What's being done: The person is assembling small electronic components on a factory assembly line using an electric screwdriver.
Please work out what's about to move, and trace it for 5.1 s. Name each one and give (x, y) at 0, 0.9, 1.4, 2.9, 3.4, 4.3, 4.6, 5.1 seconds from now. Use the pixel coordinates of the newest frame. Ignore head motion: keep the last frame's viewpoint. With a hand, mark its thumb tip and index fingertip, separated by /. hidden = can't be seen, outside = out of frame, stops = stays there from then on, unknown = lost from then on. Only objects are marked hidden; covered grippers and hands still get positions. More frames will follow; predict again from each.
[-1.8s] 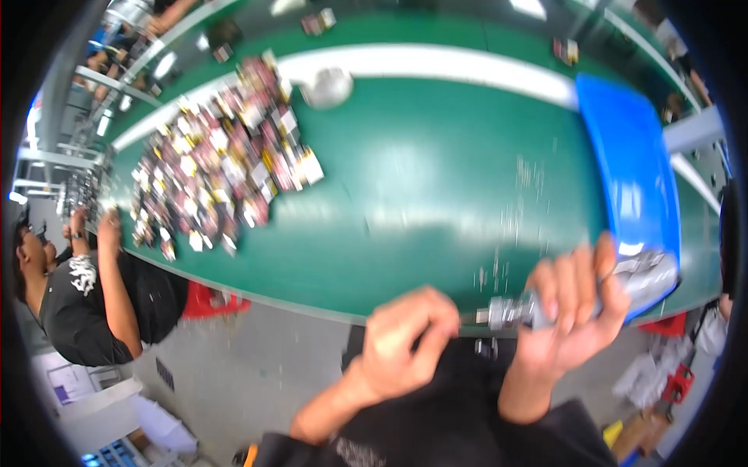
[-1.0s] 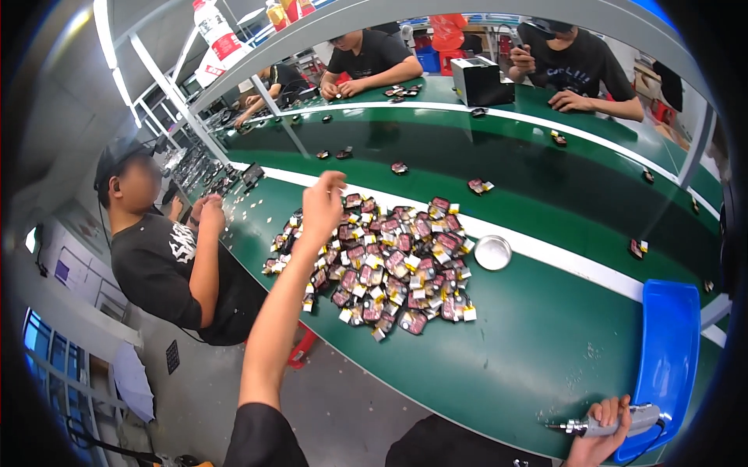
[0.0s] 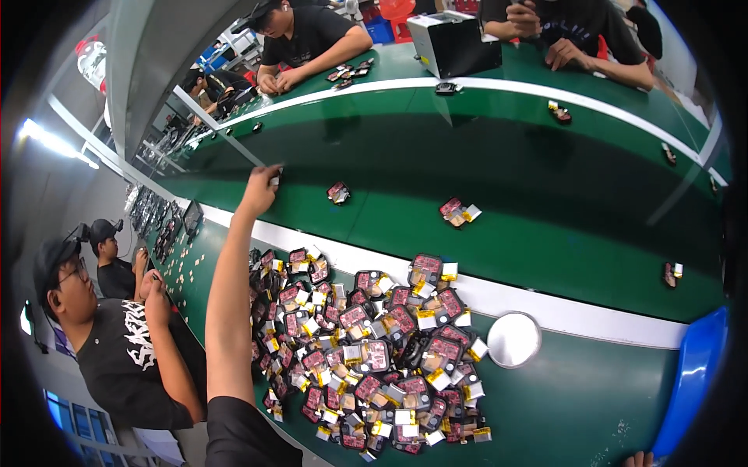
black module with red circuit board: (276, 179) hidden hidden hidden hidden hidden (579, 365) (579, 365)
black module with red circuit board: (339, 193) (329, 190) (397, 179) hidden hidden (597, 386) stops
black module with red circuit board: (457, 212) (457, 212) (457, 212) (451, 229) (459, 211) (563, 441) stops
black module with red circuit board: (672, 274) (672, 274) (672, 274) (672, 274) (672, 274) (672, 274) (595, 241) (582, 319)
left hand: (270, 185)/(276, 164) (324, 196)/(329, 180) (383, 186)/(392, 172) (452, 231)/(451, 206) (463, 215)/(454, 199) (598, 367)/(599, 322) (603, 265)/(593, 235) (589, 348)/(607, 317)

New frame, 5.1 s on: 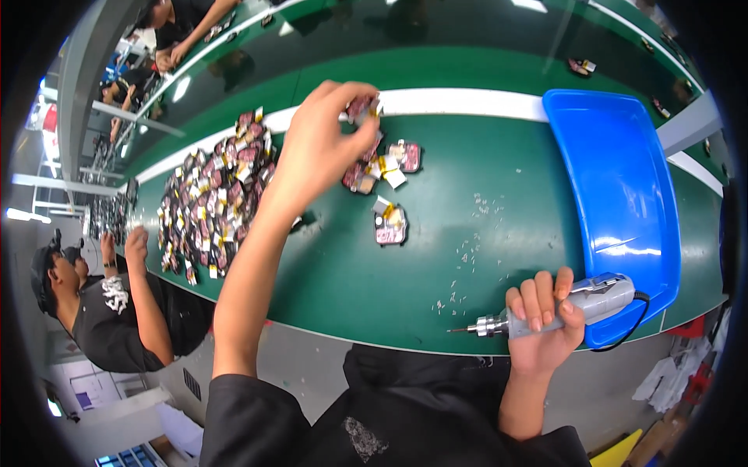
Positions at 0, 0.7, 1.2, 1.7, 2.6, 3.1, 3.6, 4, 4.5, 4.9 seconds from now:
grey electric screwdriver: (559, 312) (429, 365) (428, 360) (438, 312) (393, 314) (541, 321) (557, 318) (558, 316) (540, 331) (508, 336)
black module with red circuit board: (360, 107) (348, 307) (369, 315) (377, 316) (376, 323) hidden hidden hidden hidden hidden
left hand: (368, 123)/(371, 92) (363, 309)/(366, 290) (373, 336)/(375, 309) (374, 330)/(379, 313) (375, 343)/(382, 317) (228, 229)/(210, 201) (460, 200)/(468, 188) (436, 202)/(447, 196) (401, 318)/(403, 310) (392, 323)/(401, 316)
right hand: (569, 305)/(565, 295) (426, 370)/(428, 361) (411, 362)/(407, 354) (454, 311)/(452, 300) (365, 321)/(394, 314) (550, 311)/(543, 306) (548, 317)/(539, 315) (546, 319)/(536, 318) (585, 331)/(587, 312) (551, 333)/(555, 317)

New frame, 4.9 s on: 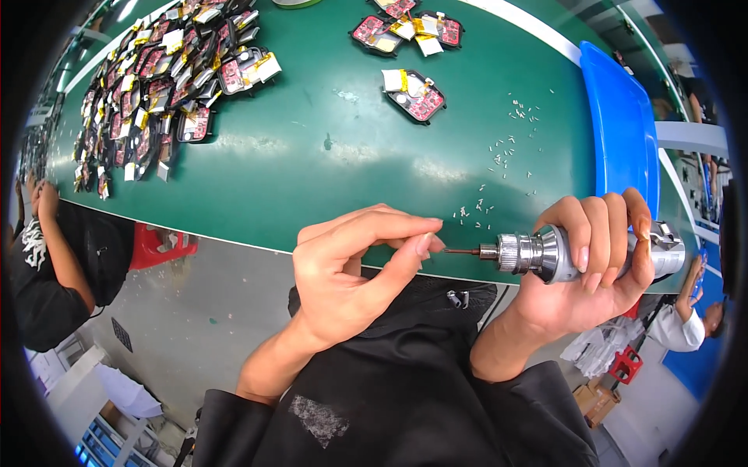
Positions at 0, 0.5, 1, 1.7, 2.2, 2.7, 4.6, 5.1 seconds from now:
grey electric screwdriver: (590, 252) (582, 258) (599, 239) (594, 238) (582, 241) (581, 234) (513, 231) (484, 211)
black module with red circuit board: (571, 7) (571, 7) (571, 7) (571, 7) (558, 2) outside (388, 251) (398, 254)
left hand: (415, 231)/(429, 222) (412, 253)/(420, 255) (400, 242)/(400, 250) (457, 83)/(445, 93) outside outside (350, 255)/(362, 233) (355, 259)/(367, 233)
right hand: (651, 248)/(646, 234) (651, 254)/(651, 236) (608, 237)/(604, 227) (601, 225)/(596, 220) (577, 230)/(569, 224) (570, 219)/(564, 214) (583, 215)/(555, 202) (527, 194)/(518, 206)

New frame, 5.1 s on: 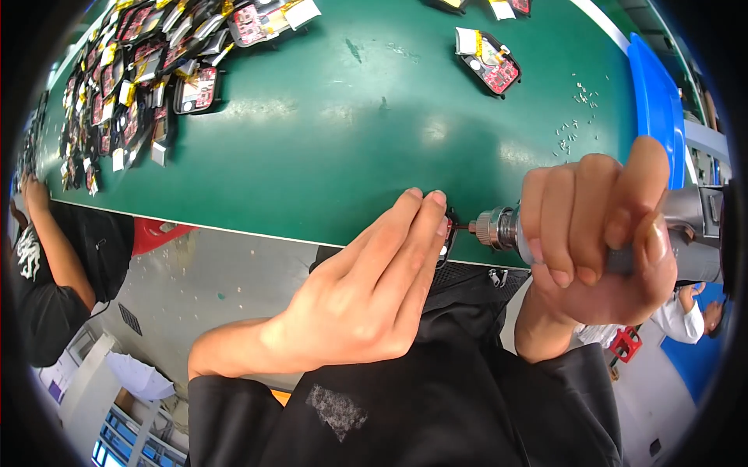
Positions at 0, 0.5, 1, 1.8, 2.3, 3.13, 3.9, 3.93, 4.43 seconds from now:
grey electric screwdriver: (602, 231) (644, 262) (631, 262) (633, 249) (632, 251) (637, 262) stops
left hand: (406, 248)/(425, 221) (400, 268)/(419, 224) (169, 17)/outside (564, 76)/(572, 70) (562, 83)/(573, 76) (445, 212)/(445, 221) (484, 262)/(490, 258) (486, 263)/(491, 260) (503, 262)/(493, 274)
right hand: (657, 231)/(629, 228) (590, 287)/(581, 254) (635, 250)/(628, 246) (624, 251)/(618, 247) (624, 247)/(617, 247) (669, 247)/(666, 241) (690, 266)/(687, 250) stops

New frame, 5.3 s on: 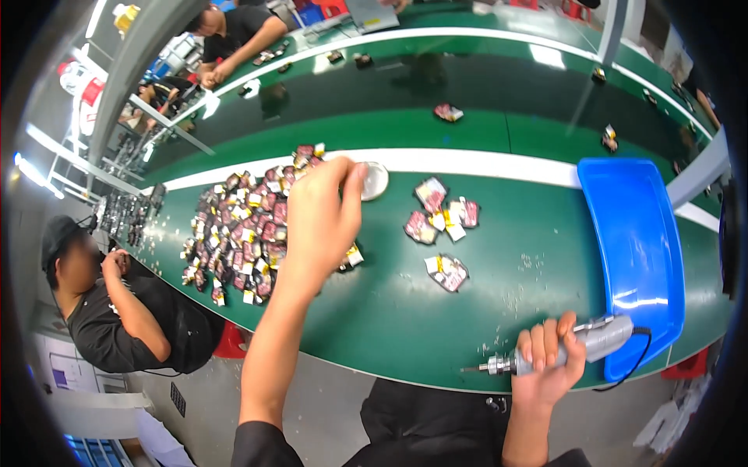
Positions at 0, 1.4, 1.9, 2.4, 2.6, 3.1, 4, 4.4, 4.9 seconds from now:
grey electric screwdriver: (561, 349) (541, 360) (465, 394) (494, 388) (507, 367) (491, 357) (553, 360) (564, 363) (576, 360)
black module with red circuit board: (448, 112) (404, 332) (421, 350) (426, 363) (426, 364) (428, 365) (305, 291) hidden hidden
left hand: (361, 177)/(354, 182) (384, 342)/(404, 315) (408, 359)/(420, 337) (416, 376)/(427, 355) (411, 379)/(427, 356) (415, 378)/(427, 356) (323, 296)/(315, 272) (379, 275)/(391, 252) (508, 254)/(513, 247)
right hand: (576, 330)/(569, 333) (562, 346)/(555, 345) (451, 396)/(451, 388) (508, 387)/(499, 381) (544, 349)/(531, 349) (516, 342)/(506, 346) (562, 349)/(562, 342) (568, 354)/(563, 351) (566, 361)/(560, 360)

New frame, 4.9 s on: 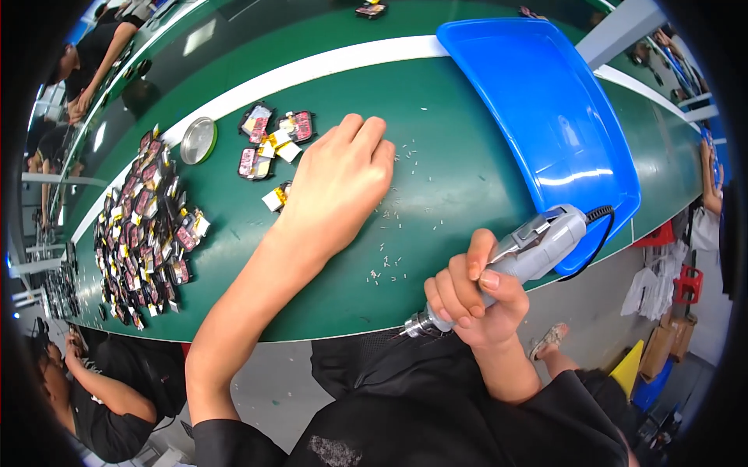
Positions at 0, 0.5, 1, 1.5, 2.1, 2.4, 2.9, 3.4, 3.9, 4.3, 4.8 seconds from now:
grey electric screwdriver: (505, 269) (494, 274) (484, 280) (473, 287) (454, 297) (454, 296) (466, 290) (465, 283) (502, 248) (503, 254) (503, 243)
black module with red circuit board: (372, 9) (372, 9) (372, 9) (372, 9) (372, 9) (372, 9) (372, 9) (372, 9) (372, 9) (256, 33) hidden
left hand: (377, 160)/(380, 150) (325, 207)/(321, 202) (373, 240)/(375, 236) (353, 235)/(357, 230) (322, 325)/(340, 325) (322, 323)/(342, 325) (333, 330)/(349, 331) (347, 307)/(354, 312) (349, 284)/(340, 257) (258, 56)/(246, 49) (232, 60)/(231, 44)

